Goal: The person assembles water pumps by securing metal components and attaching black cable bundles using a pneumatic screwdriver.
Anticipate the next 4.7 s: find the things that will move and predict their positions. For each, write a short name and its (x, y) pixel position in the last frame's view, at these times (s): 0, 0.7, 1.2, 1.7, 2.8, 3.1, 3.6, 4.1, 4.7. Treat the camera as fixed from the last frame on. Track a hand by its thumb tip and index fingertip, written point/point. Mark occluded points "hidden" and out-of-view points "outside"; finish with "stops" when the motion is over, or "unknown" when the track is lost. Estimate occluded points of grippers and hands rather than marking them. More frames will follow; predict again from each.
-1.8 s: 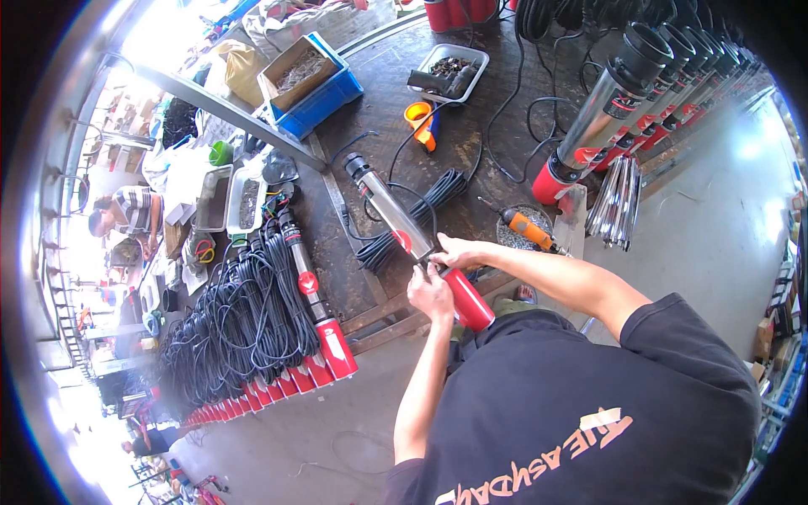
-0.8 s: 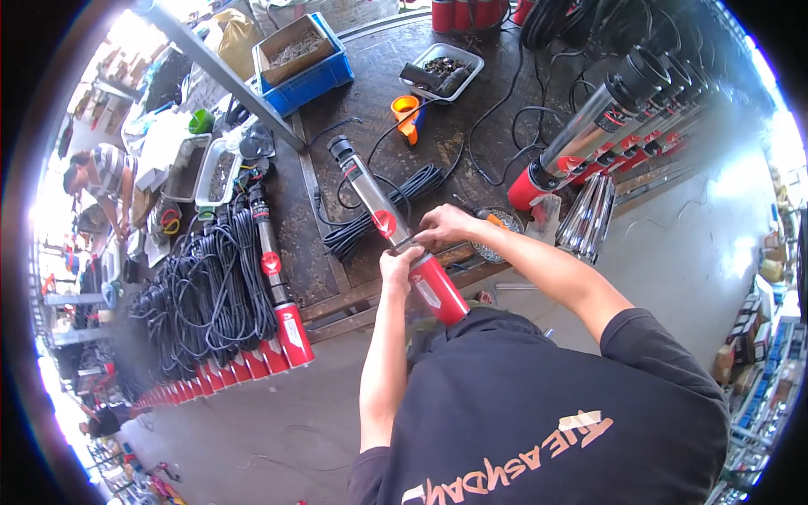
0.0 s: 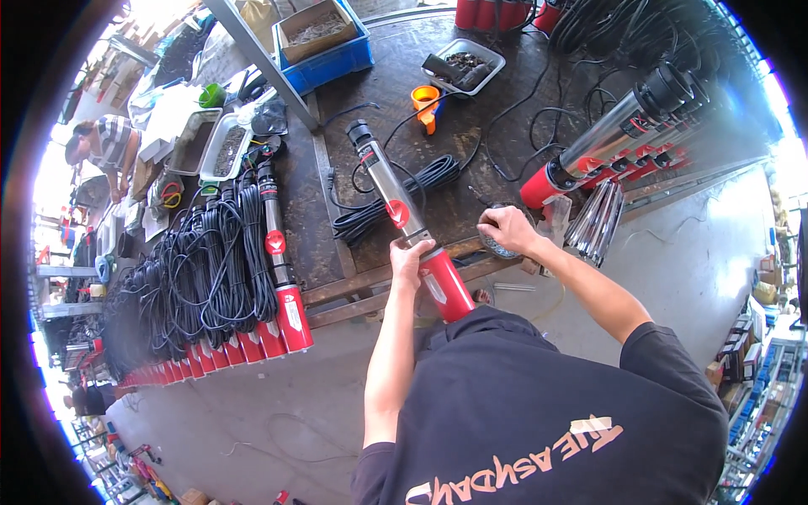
orange pneumatic screwdriver: (512, 223) (512, 223) (523, 228) (484, 206) (473, 208) (475, 206) (475, 208) (435, 295) (429, 285)
right hand: (480, 228)/(485, 224) (443, 211)/(444, 224) (518, 213)/(502, 214) (459, 199)/(462, 178) (448, 206)/(459, 195) (451, 205)/(462, 194) (450, 207)/(458, 196) (425, 305)/(414, 280) (431, 274)/(426, 237)

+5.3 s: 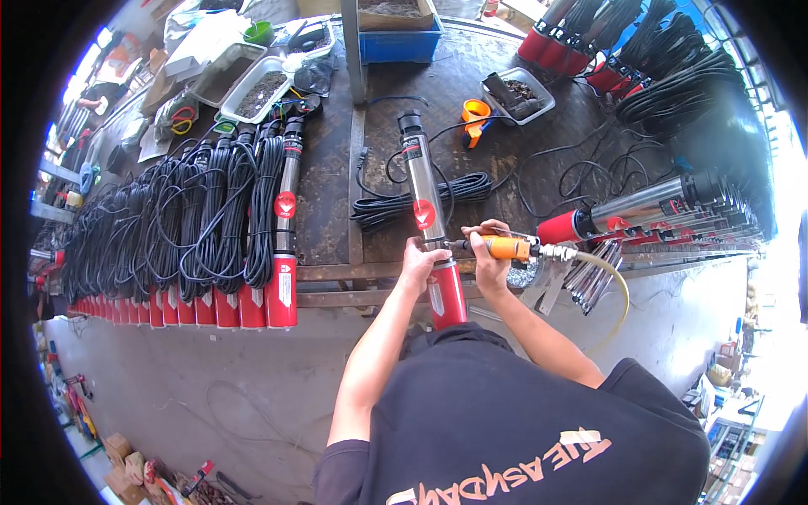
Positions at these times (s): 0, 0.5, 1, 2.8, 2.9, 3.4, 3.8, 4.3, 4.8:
orange pneumatic screwdriver: (502, 247) (500, 233) (518, 251) (578, 291) (563, 291) (498, 271) (491, 253) (485, 249) (506, 244)
left hand: (446, 253)/(428, 239) (447, 254)/(427, 240) (441, 250)/(419, 235) (492, 242)/(501, 251) (478, 249)/(487, 256) (432, 258)/(440, 260) (407, 258)/(411, 255) (415, 223)/(419, 236) (451, 251)/(423, 256)
right hand: (474, 237)/(484, 226) (467, 231)/(475, 218) (486, 239)/(499, 225) (553, 265)/(564, 254) (535, 266)/(547, 256) (470, 258)/(481, 246) (463, 245)/(472, 234) (455, 242)/(464, 232) (486, 228)/(498, 220)

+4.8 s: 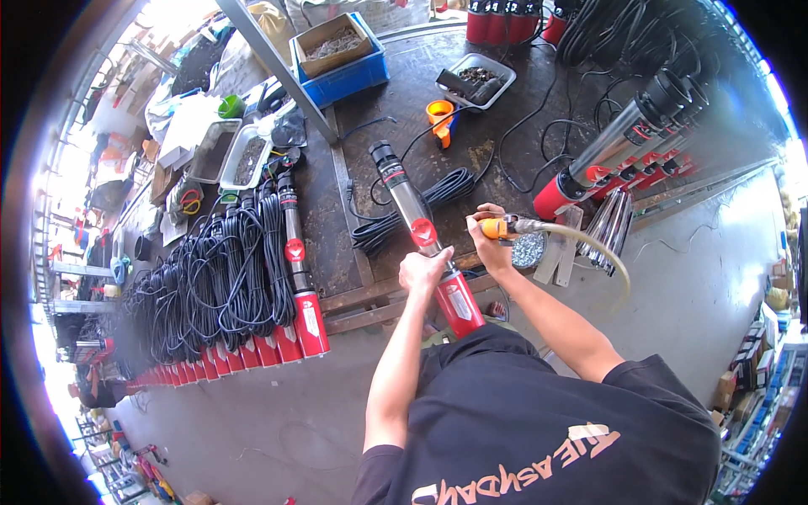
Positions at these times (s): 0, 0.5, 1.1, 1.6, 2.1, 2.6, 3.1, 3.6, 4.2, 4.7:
orange pneumatic screwdriver: (495, 229) (460, 233) (471, 202) (440, 172) (423, 142) (414, 129) (411, 133) (413, 130) (426, 126) (448, 137)
left hand: (450, 251)/(428, 263) (379, 277)/(383, 274) (400, 224)/(410, 226) (401, 182)/(403, 193) (399, 176)/(402, 171) (385, 195)/(382, 187) (377, 200)/(385, 200) (394, 183)/(401, 182) (395, 186)/(402, 185) (397, 176)/(403, 176)
right hand: (472, 220)/(481, 208) (444, 229)/(449, 214) (439, 204)/(435, 184) (417, 170)/(416, 154) (398, 149)/(397, 137) (392, 139)/(389, 130) (388, 143)/(387, 136) (391, 138)/(390, 131) (399, 137)/(398, 129) (419, 141)/(419, 130)

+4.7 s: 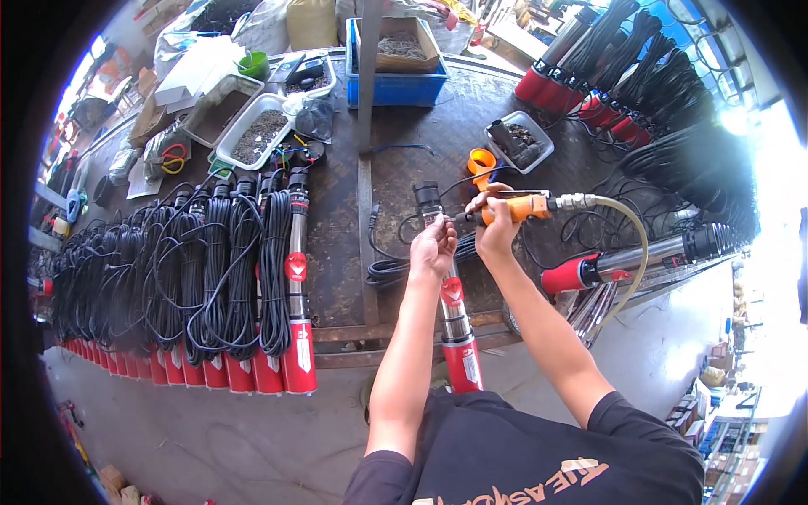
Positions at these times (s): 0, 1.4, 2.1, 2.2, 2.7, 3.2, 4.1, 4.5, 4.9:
steel and red water pump: (451, 288) (457, 282) (459, 284) (459, 283) (460, 289) (451, 291) (402, 316) (425, 315) (416, 314)
orange pneumatic screwdriver: (520, 207) (499, 188) (494, 194) (491, 186) (484, 185) (543, 300) (532, 306) stops
left hand: (436, 217)/(443, 220) (441, 221)/(452, 223) (483, 321)/(442, 303) (483, 320)/(444, 302) (481, 321)/(443, 303) (472, 316)/(429, 300) (420, 329)/(383, 312) (451, 327)/(415, 315) (434, 320)/(396, 309)
right hand: (491, 199)/(493, 187) (472, 185)/(475, 171) (467, 190)/(469, 177) (464, 184)/(466, 174) (457, 185)/(461, 177) (543, 288)/(531, 277) (429, 390)/(436, 364) (443, 407)/(442, 394) (598, 317)/(596, 320)

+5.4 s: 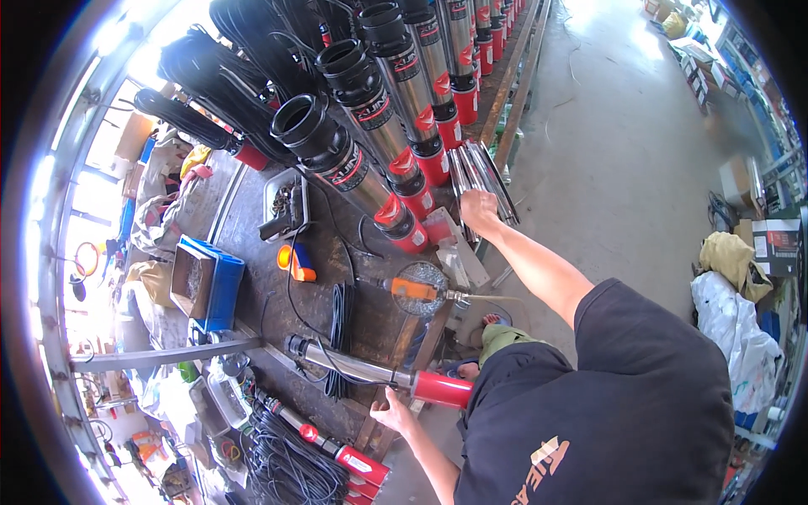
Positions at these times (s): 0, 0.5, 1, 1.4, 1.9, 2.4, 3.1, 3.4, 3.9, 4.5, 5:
steel and red water pump: (381, 375) (381, 375) (381, 375) (381, 375) (381, 375) (401, 375) (382, 370) (386, 355) (378, 358) stops
long metal cable guard strip: hidden (466, 192) (458, 199) (408, 357) (411, 376) (380, 314) (285, 240) (296, 320) (324, 335) (345, 361) (344, 362)
left hand: (386, 389)/(377, 401) (391, 396)/(377, 401) (418, 361)/(410, 360) (391, 350)/(384, 348) (380, 361)/(368, 362) (303, 303)/(301, 306) (292, 339)/(296, 336) (298, 325)/(301, 321) (285, 326)/(293, 323) stops
right hand: (467, 205)/(469, 204) (463, 204)/(476, 197) (465, 211)/(470, 216) (416, 357)/(419, 363) (371, 358)/(372, 351) (391, 341)/(400, 340) (273, 246)/(281, 254) (306, 339)/(308, 328) (325, 340)/(321, 328) (356, 369)/(347, 350) (353, 370)/(342, 352)

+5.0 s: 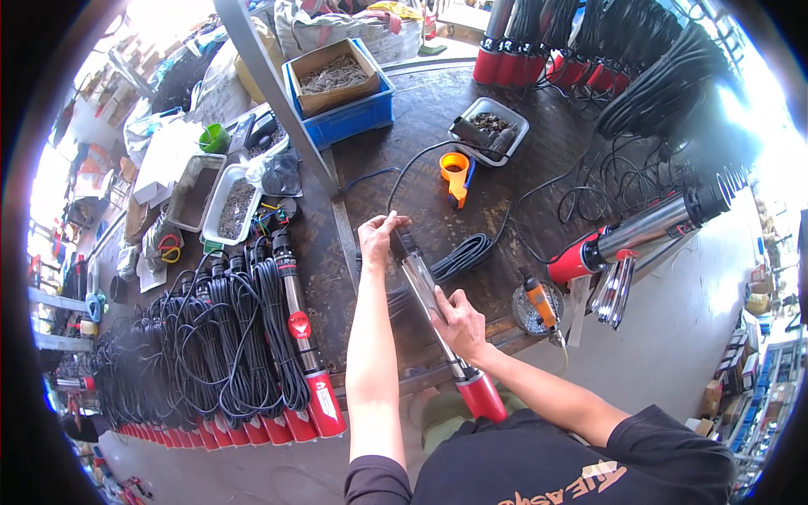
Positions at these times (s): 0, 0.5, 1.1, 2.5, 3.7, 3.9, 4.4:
long metal cable guard strip: (432, 300) (433, 311) (438, 317) stops
left hand: (393, 211)/(401, 216) (420, 278)/(394, 282) (425, 274)/(394, 259) stops
right hand: (433, 315)/(439, 291) (454, 318)/(451, 298) (534, 323)/(533, 322) (413, 251)/(409, 246) (423, 242)/(422, 240) (423, 248)/(424, 244) (417, 252)/(423, 243)

